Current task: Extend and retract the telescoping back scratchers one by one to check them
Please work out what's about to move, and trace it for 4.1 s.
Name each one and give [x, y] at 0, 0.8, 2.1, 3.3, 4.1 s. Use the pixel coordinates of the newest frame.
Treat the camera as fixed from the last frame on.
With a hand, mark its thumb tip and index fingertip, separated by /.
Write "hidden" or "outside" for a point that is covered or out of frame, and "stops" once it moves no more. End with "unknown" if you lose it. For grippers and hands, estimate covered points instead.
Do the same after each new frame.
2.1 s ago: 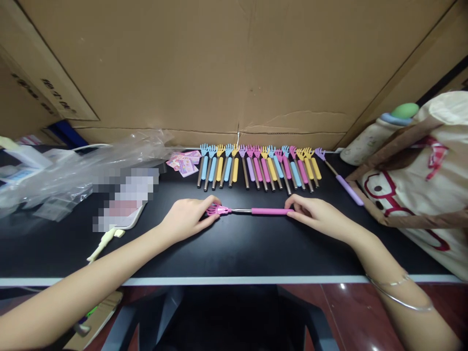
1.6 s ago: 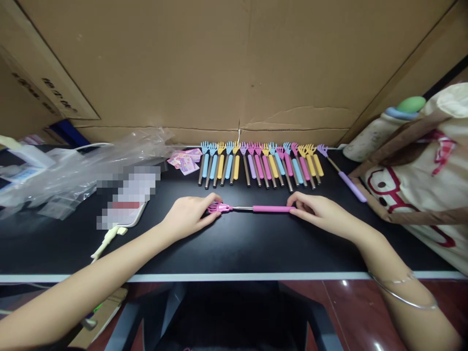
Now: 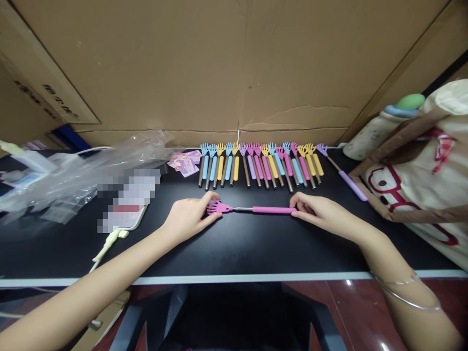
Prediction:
pink telescoping back scratcher: [252, 210] [252, 209] [251, 208] [340, 164] [338, 167]
right hand: [291, 212]/[293, 210] [291, 210]/[294, 211] [258, 210]/[257, 205] [334, 162]/[339, 162] [331, 166]/[338, 163]

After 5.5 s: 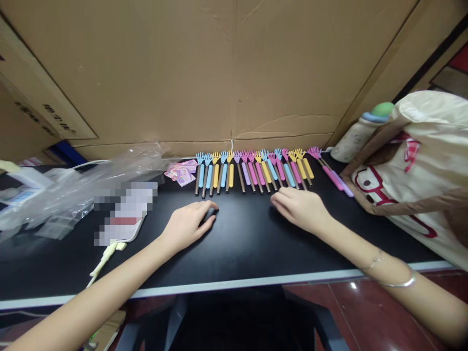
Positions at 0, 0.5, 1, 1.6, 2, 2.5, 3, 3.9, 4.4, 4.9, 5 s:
yellow telescoping back scratcher: [306, 167] [306, 167] [306, 167] [306, 167] [306, 167] [306, 167] [306, 167] [307, 167] [311, 169] [308, 155] [303, 150]
yellow handle grip sleeve: [309, 169] [309, 169] [309, 169] [309, 169] [309, 169] [309, 169] [309, 169] [309, 168] [314, 171] [322, 156] [320, 152]
right hand: [277, 198]/[279, 201] [271, 209]/[269, 211] [272, 210]/[268, 211] [273, 212]/[269, 211] [273, 212]/[270, 212] [273, 213]/[269, 212] [291, 191]/[288, 191] [306, 170]/[309, 166] [307, 174]/[312, 164] [318, 160]/[321, 155] [314, 157]/[319, 152]

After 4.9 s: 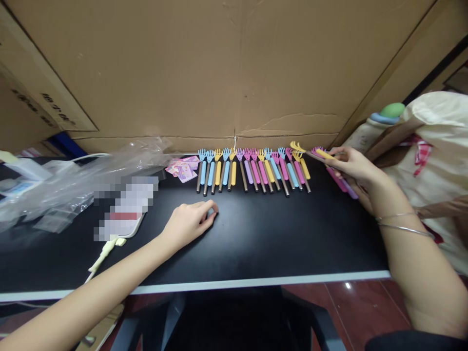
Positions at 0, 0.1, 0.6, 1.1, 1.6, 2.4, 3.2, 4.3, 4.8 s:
yellow telescoping back scratcher: [313, 155] [308, 150] [230, 194] [221, 191] [215, 185] stops
yellow handle grip sleeve: [328, 157] [326, 152] [258, 192] [271, 183] [279, 187] [278, 186] [277, 186] [277, 191] [277, 183]
left hand: [212, 214]/[213, 213] [211, 214]/[213, 213] [229, 206]/[232, 197] [227, 195]/[228, 191] [219, 187]/[220, 183] [220, 186]/[222, 182] stops
right hand: [323, 161]/[326, 156] [320, 158]/[325, 152] [254, 198]/[253, 186] [267, 186]/[259, 178] [274, 190]/[268, 185] [273, 189]/[266, 186] [274, 187]/[266, 186] [272, 190]/[270, 195] [272, 186]/[267, 182]

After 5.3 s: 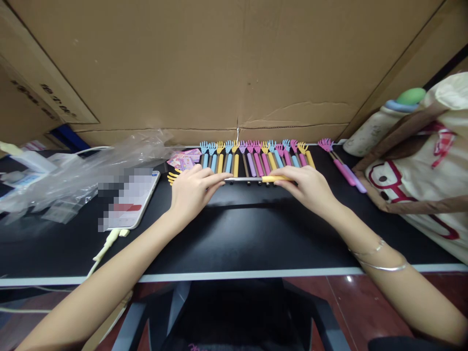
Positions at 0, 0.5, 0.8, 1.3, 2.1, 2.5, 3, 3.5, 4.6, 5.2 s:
yellow telescoping back scratcher: [219, 178] [218, 179] [220, 180] [222, 184] [224, 184] [226, 185] [222, 181] [222, 182] [223, 182] [221, 174]
yellow handle grip sleeve: [282, 178] [282, 186] [281, 181] [280, 180] [284, 187] [283, 181] [279, 179] [280, 185] [280, 187] [271, 172]
left hand: [224, 181]/[229, 174] [225, 182]/[232, 174] [225, 183]/[228, 177] [225, 185]/[223, 183] [229, 186]/[232, 181] [229, 186]/[228, 183] [225, 183]/[227, 178] [227, 185]/[230, 178] [226, 185]/[233, 177] [222, 177]/[224, 172]
right hand: [274, 179]/[270, 177] [272, 185]/[270, 190] [274, 180]/[270, 181] [270, 181]/[268, 180] [276, 184]/[273, 194] [279, 177]/[277, 182] [282, 175]/[284, 182] [280, 176]/[285, 192] [278, 180]/[281, 188] [285, 169]/[281, 164]

